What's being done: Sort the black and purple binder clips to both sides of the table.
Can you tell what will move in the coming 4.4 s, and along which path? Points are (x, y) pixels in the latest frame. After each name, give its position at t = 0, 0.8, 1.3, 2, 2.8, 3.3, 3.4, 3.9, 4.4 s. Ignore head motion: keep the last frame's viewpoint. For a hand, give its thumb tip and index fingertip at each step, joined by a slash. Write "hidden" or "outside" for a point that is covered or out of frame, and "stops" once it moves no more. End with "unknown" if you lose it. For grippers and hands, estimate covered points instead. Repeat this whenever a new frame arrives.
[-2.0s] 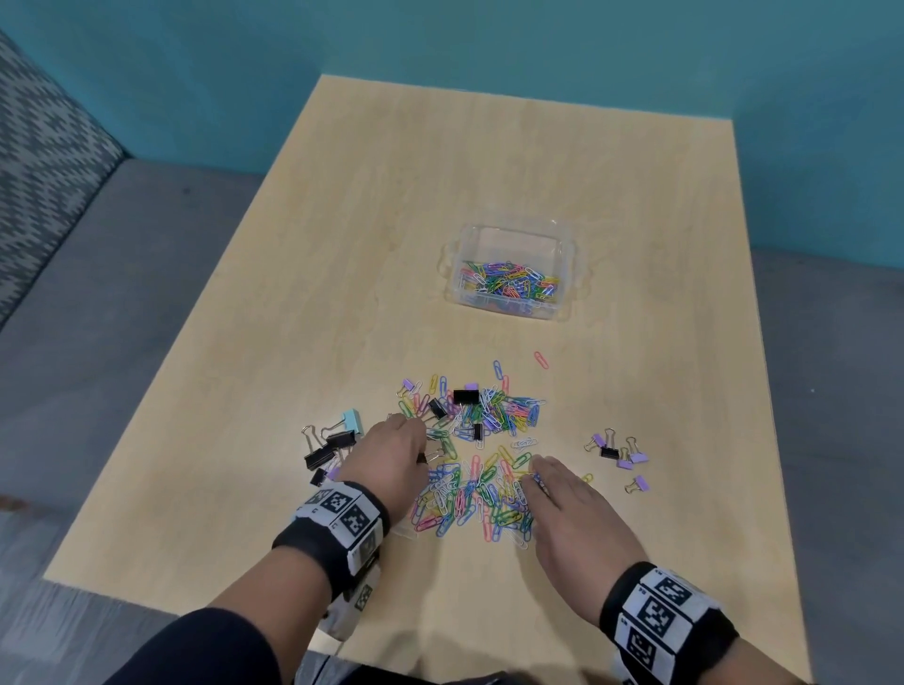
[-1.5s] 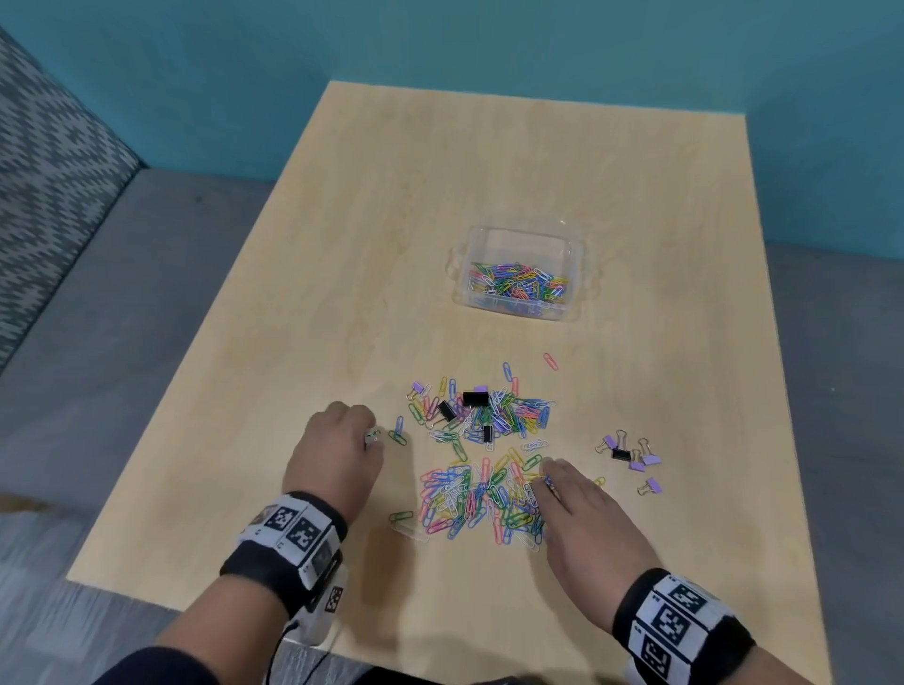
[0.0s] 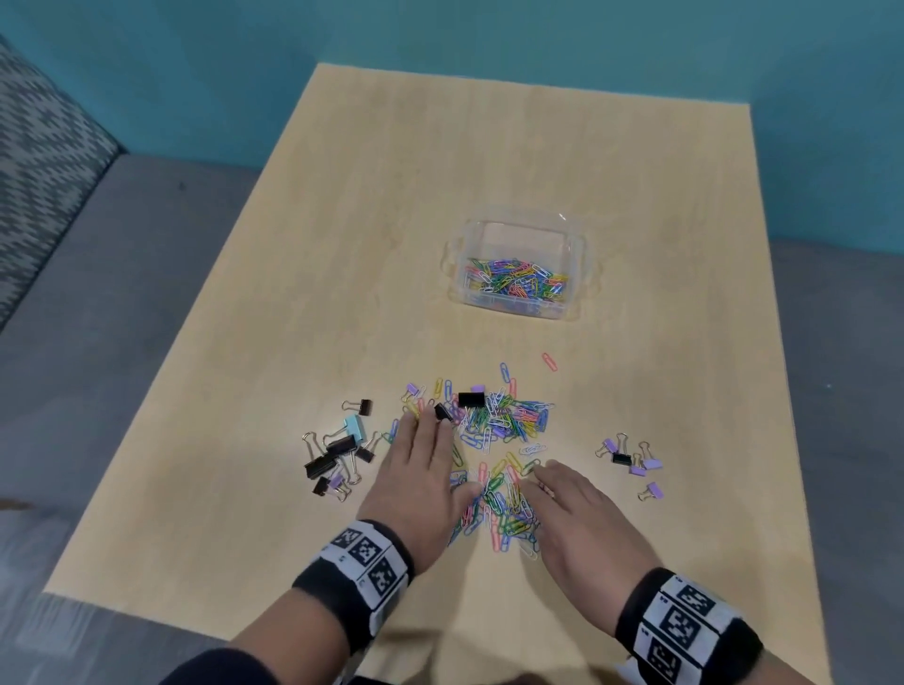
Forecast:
medium black binder clip: (442, 412) (451, 423) (438, 421) (395, 412) stops
left hand: (476, 478)/(439, 425) (465, 474)/(438, 416) (442, 465)/(429, 438) (443, 506)/(441, 479) (438, 448)/(445, 402) (463, 456)/(457, 448) (483, 423)/(467, 410) (496, 379)/(474, 388) (434, 402)/(462, 383)

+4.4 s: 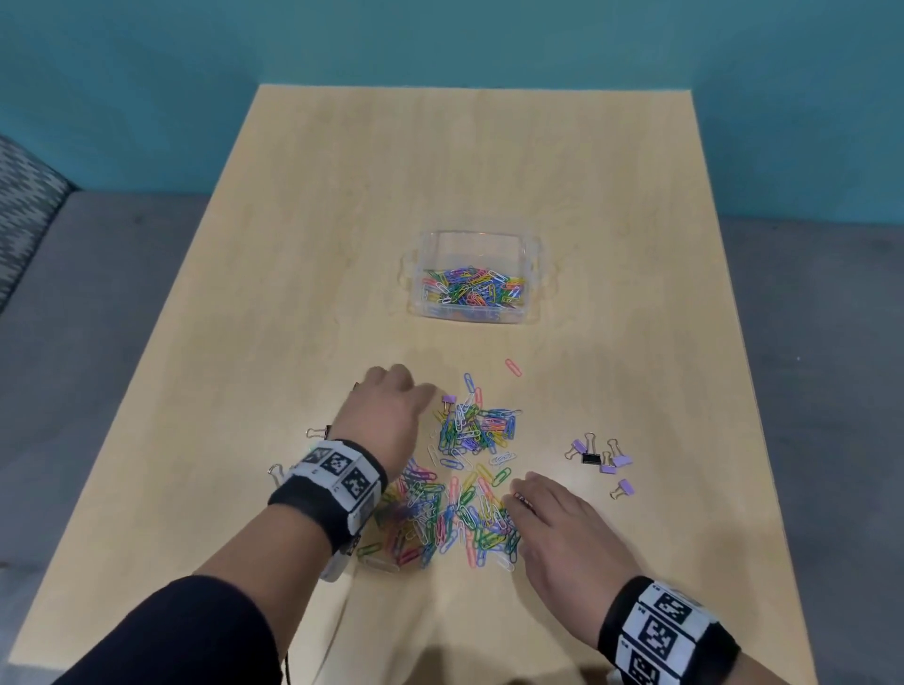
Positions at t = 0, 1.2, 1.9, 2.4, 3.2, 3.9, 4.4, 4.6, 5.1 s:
pile of colored paper clips: (459, 494) (480, 481) (484, 486) (485, 493) (465, 499) (464, 504) (482, 505) (450, 518) (448, 515)
left hand: (399, 421)/(426, 398) (441, 505)/(469, 458) (433, 512)/(458, 466) (437, 517)/(455, 481) (404, 554)/(418, 514) (437, 450)/(433, 414) (444, 513)/(443, 475) (429, 530)/(432, 493) (422, 504)/(453, 469)
right hand: (537, 556)/(510, 510) (521, 517)/(497, 458) (545, 521)/(513, 462) (543, 540)/(518, 488) (466, 397)/(482, 351) (475, 441)/(491, 390) (498, 445)/(526, 399) (456, 485)/(478, 429) (480, 532)/(466, 475)

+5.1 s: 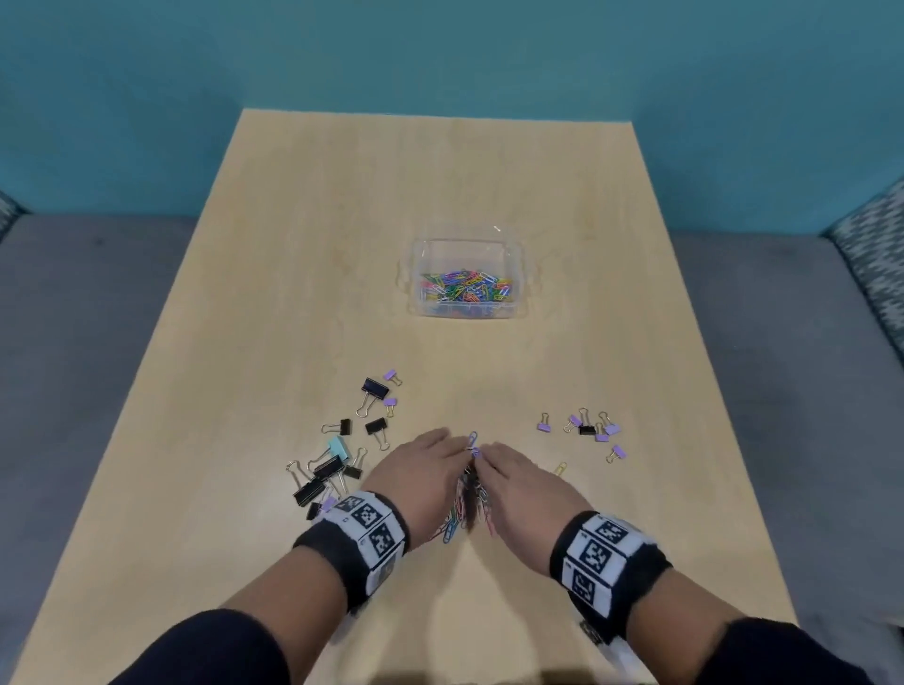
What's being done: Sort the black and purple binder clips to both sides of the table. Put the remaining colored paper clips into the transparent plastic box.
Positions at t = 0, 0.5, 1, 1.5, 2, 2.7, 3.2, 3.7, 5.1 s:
pile of colored paper clips: (468, 490) (455, 486) (466, 470) (470, 466) (472, 467) (476, 465) (476, 465) (472, 456) (474, 464)
left hand: (443, 482)/(467, 449) (388, 545)/(399, 499) (453, 493)/(452, 426) (428, 492)/(447, 475) (455, 471)/(437, 475) (458, 266)/(448, 267) (446, 496)/(446, 432) (457, 469)/(463, 433) (450, 286)/(444, 286)
right hand: (499, 501)/(481, 453) (512, 523)/(512, 468) (476, 486)/(476, 428) (517, 488)/(487, 461) (513, 462)/(503, 465) (498, 260)/(496, 254) (528, 500)/(518, 442) (498, 476)/(481, 438) (500, 287)/(503, 289)

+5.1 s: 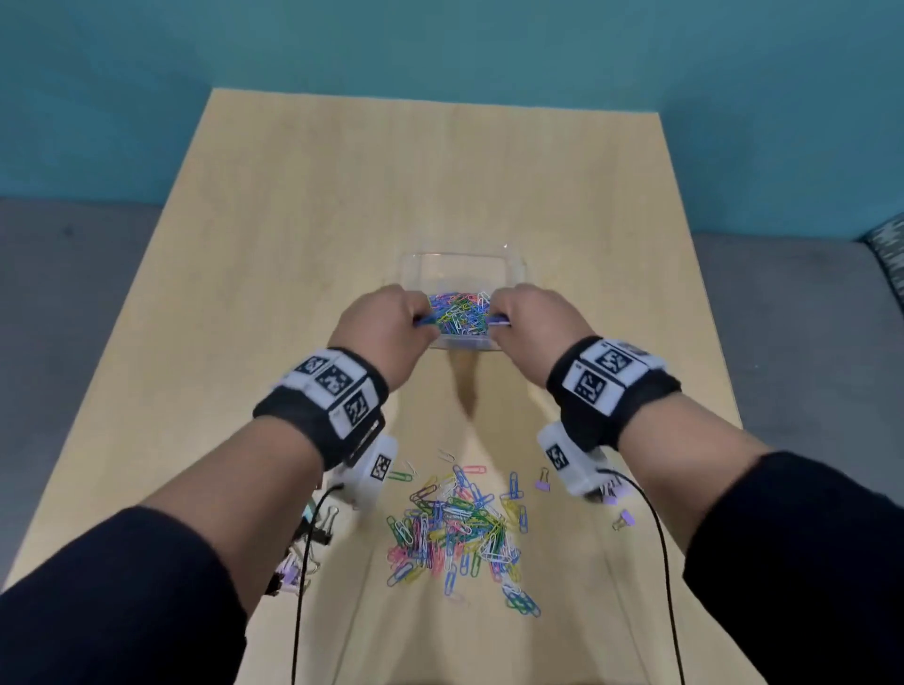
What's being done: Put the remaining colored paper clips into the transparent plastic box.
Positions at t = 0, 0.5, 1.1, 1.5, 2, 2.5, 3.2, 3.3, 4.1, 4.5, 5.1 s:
left hand: (436, 324)/(430, 323) (433, 473)/(439, 444) (437, 503)/(455, 455) (404, 628)/(408, 534) (440, 520)/(435, 511) (437, 519)/(426, 524) (450, 293)/(447, 289) (445, 298)/(437, 277) (422, 587)/(424, 526) (442, 554)/(438, 485) (433, 524)/(428, 527)
right hand: (496, 326)/(499, 330) (503, 473)/(483, 454) (478, 536)/(471, 476) (520, 628)/(522, 538) (503, 539)/(483, 530) (503, 537)/(496, 533) (485, 301)/(478, 294) (484, 302)/(482, 284) (510, 585)/(481, 536) (476, 564)/(472, 496) (527, 544)/(495, 532)

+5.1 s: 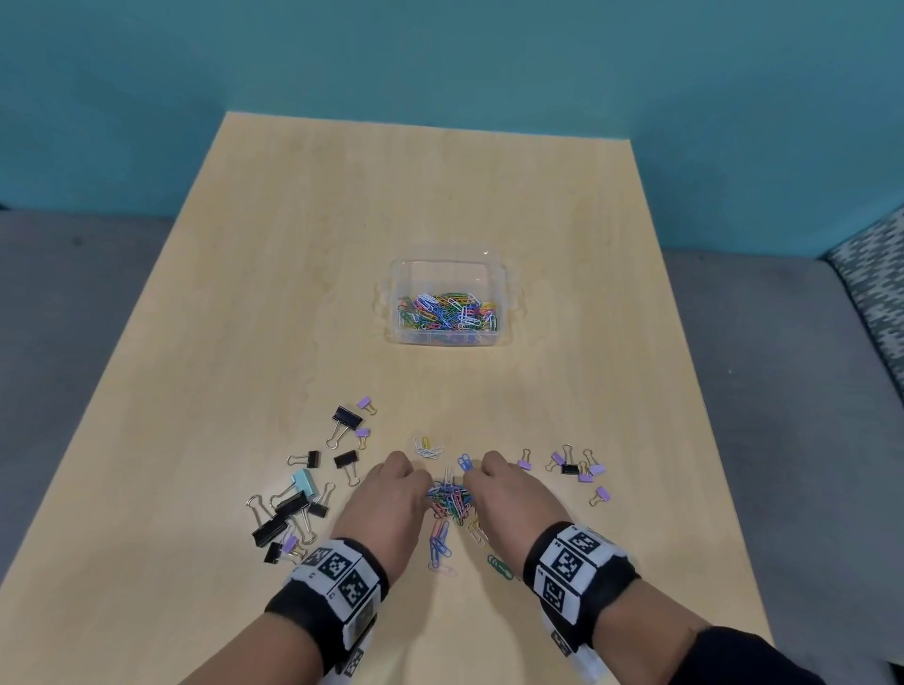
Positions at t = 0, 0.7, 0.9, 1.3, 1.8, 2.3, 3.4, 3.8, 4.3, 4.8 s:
left hand: (424, 500)/(419, 502) (425, 347)/(418, 351) (440, 284)/(436, 285) (429, 457)/(442, 430) (402, 584)/(396, 505) (424, 499)/(435, 481) (430, 367)/(423, 376) (427, 305)/(422, 292) (430, 530)/(445, 507) (436, 533)/(429, 464)
right hand: (511, 516)/(481, 503) (482, 345)/(478, 351) (472, 282)/(466, 285) (489, 443)/(470, 442) (500, 593)/(496, 512) (484, 514)/(459, 493) (483, 375)/(481, 381) (471, 304)/(478, 298) (496, 587)/(477, 519) (464, 549)/(462, 479)

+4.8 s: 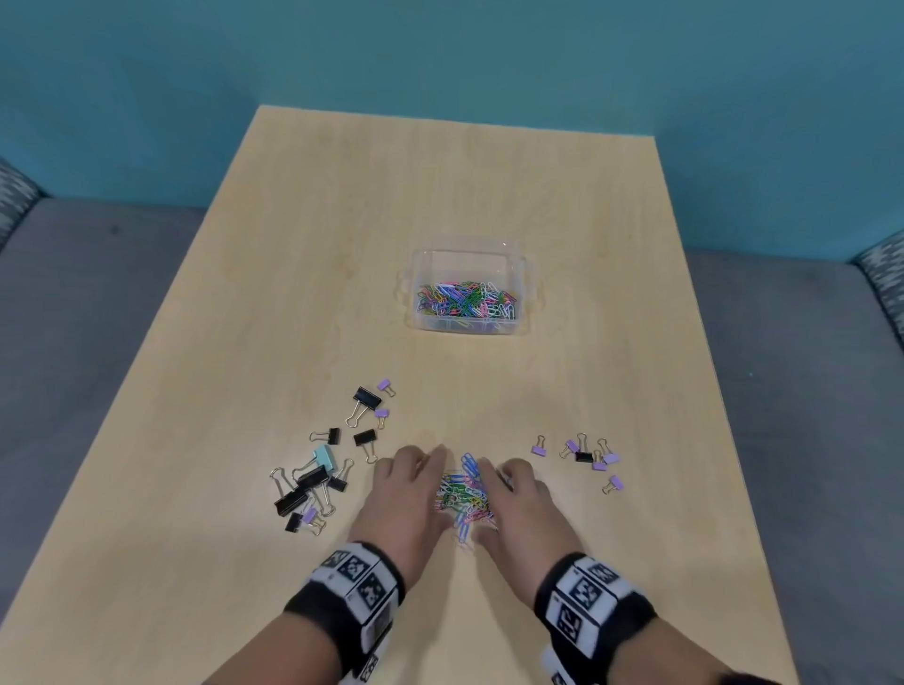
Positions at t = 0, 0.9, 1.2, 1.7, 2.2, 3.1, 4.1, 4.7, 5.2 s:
pile of colored paper clips: (463, 496) (465, 477) (471, 476) (471, 476) (471, 490) (469, 463) (473, 470) (471, 477) (470, 483)
left hand: (451, 511)/(445, 445) (436, 490)/(435, 493) (462, 371)/(456, 377) (439, 322)/(440, 304) (439, 512)/(448, 488) (445, 460)/(438, 462) (460, 279)/(459, 279) (455, 483)/(474, 466) (447, 506)/(446, 446)
right hand: (477, 528)/(477, 461) (502, 478)/(498, 483) (494, 367)/(502, 376) (510, 333)/(506, 323) (508, 535)/(487, 491) (508, 470)/(494, 464) (485, 270)/(486, 269) (513, 510)/(487, 471) (494, 522)/(495, 459)

